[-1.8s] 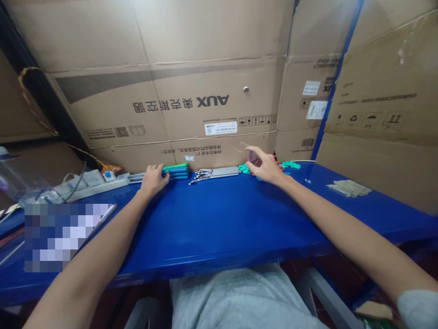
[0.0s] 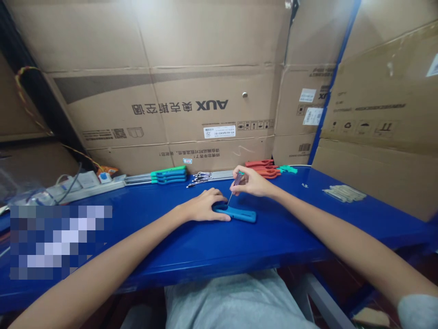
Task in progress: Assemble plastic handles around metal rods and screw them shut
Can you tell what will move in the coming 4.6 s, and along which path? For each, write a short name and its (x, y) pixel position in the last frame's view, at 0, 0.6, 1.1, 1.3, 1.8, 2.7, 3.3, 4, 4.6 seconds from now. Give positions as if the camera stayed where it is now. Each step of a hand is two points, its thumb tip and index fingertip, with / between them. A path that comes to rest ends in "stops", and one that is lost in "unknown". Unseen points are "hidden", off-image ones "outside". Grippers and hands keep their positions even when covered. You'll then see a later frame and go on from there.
small purple-handled screwdriver: (236, 185) (236, 179) (232, 179) (231, 179) (227, 178) (231, 178) (240, 176) (237, 183) (242, 179)
two-part blue plastic handle shell: (237, 214) (228, 195) (224, 192) (222, 191) (219, 189) (222, 193) (225, 199) (222, 202) (230, 201)
left hand: (230, 220)/(229, 201) (225, 203)/(222, 189) (222, 197)/(220, 192) (221, 198)/(221, 189) (223, 197)/(217, 188) (216, 196)/(215, 199) (212, 202)/(223, 201) (209, 202)/(222, 203) (224, 218)/(222, 211)
right hand: (231, 192)/(237, 179) (231, 184)/(232, 179) (220, 185)/(215, 186) (223, 184)/(218, 185) (225, 183)/(225, 181) (227, 183)/(228, 181) (235, 180)/(237, 177) (231, 184)/(236, 177) (241, 174)/(243, 166)

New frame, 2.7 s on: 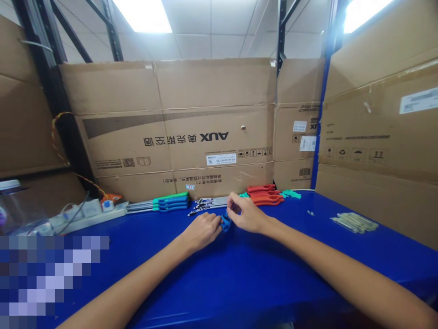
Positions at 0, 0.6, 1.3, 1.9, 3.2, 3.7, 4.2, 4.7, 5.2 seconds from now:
small purple-handled screwdriver: (233, 207) (243, 204) (240, 212) (245, 207) (243, 220) (242, 221) (243, 221) (242, 221) (252, 210)
two-part blue plastic handle shell: (225, 223) (228, 230) (225, 233) (234, 234) (232, 235) (227, 232) stops
left hand: (219, 226)/(217, 229) (214, 233)/(225, 232) (212, 233)/(225, 234) (227, 253)/(225, 244) (218, 232)/(216, 238) (215, 232)/(216, 230) (214, 231)/(213, 231) (200, 239)/(201, 237) (204, 238)/(202, 236)
right hand: (230, 212)/(231, 211) (238, 209)/(239, 205) (234, 214)/(238, 205) (244, 202)/(245, 193) (242, 228)/(240, 230) (238, 230)/(237, 233) (244, 230)/(239, 232) (244, 230)/(240, 231) (242, 202)/(234, 199)

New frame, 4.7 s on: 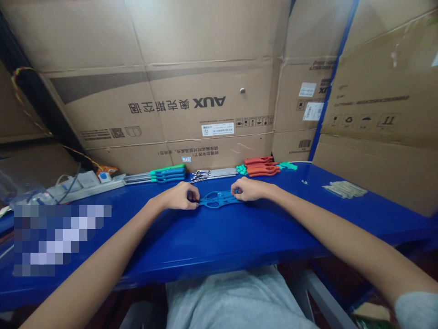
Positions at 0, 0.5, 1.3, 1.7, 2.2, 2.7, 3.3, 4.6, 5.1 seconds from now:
small purple-handled screwdriver: (237, 190) (247, 179) (233, 188) (230, 195) (228, 198) (230, 199) (232, 197) (253, 166) hidden
left hand: (197, 206)/(197, 204) (200, 205)/(198, 203) (213, 198)/(214, 201) stops
right hand: (239, 198)/(235, 199) (237, 171)/(230, 169) (235, 195)/(230, 192) (232, 199)/(226, 200) (231, 204)/(230, 208) (233, 204)/(232, 209) (236, 205)/(235, 210) (253, 171)/(248, 172) (255, 176)/(253, 177)

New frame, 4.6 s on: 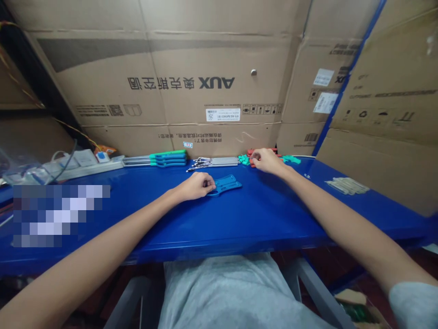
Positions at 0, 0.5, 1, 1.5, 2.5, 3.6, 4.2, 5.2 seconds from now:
small purple-handled screwdriver: (256, 156) hidden hidden hidden (242, 156) (229, 173) (227, 177) (230, 173)
small green plastic piece: hidden hidden hidden (240, 156) (225, 143) (213, 170) (216, 176) (213, 174)
left hand: (215, 187)/(214, 190) (214, 187)/(213, 191) (215, 187)/(213, 191) (214, 187)/(213, 191) (216, 179)/(216, 174) (212, 173)/(212, 167) (217, 179)/(212, 177) (213, 176)/(211, 173)
right hand: (256, 161)/(250, 162) (257, 167)/(255, 167) (255, 170)/(254, 169) (248, 164)/(245, 164) (240, 156)/(234, 154) (228, 174)/(221, 174) (224, 179)/(220, 178) (226, 177)/(227, 174)

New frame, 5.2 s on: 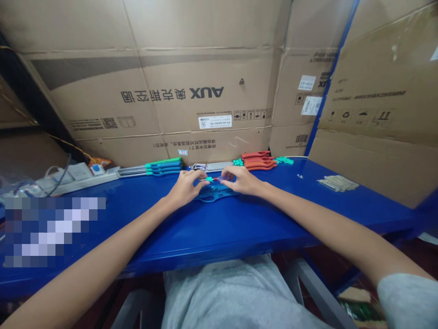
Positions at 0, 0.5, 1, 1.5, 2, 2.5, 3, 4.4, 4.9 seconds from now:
small green plastic piece: (209, 180) (211, 183) (211, 184) (210, 185) (212, 183) (212, 184) (214, 186) (223, 176) (219, 180)
left hand: (208, 182)/(206, 179) (211, 186)/(213, 182) (212, 186)/(213, 183) (211, 187)/(213, 185) (213, 186)/(211, 184) (213, 187)/(208, 193) (215, 188)/(210, 191) (216, 186)/(216, 185) (213, 184)/(213, 185)
right hand: (221, 182)/(222, 180) (217, 185)/(216, 183) (219, 183)/(218, 182) (217, 183)/(217, 187) (217, 177)/(227, 189) (217, 184)/(217, 184) (214, 181)/(223, 190) (227, 171)/(225, 172) (219, 172)/(225, 180)

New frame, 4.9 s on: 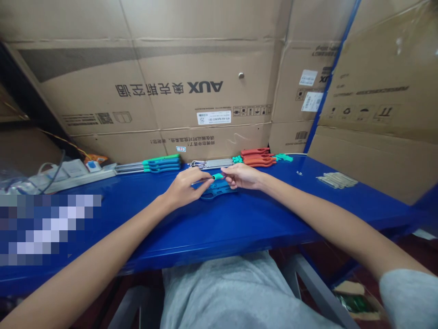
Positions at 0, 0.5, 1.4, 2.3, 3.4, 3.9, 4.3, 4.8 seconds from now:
small purple-handled screwdriver: (227, 175) (228, 170) (229, 162) (226, 164) (225, 165) (225, 166) (224, 165) (229, 167)
small green plastic piece: (218, 176) (217, 174) (227, 169) (224, 170) (224, 170) hidden hidden hidden
left hand: (212, 181)/(212, 181) (210, 180)/(210, 180) (217, 191)/(216, 189) (213, 191)/(214, 193) stops
right hand: (218, 169)/(224, 177) (221, 165)/(225, 170) (225, 160)/(223, 154) (224, 162)/(222, 158) (223, 171)/(218, 158) (218, 175)/(223, 171) (220, 169)/(221, 172) (217, 172)/(235, 173)

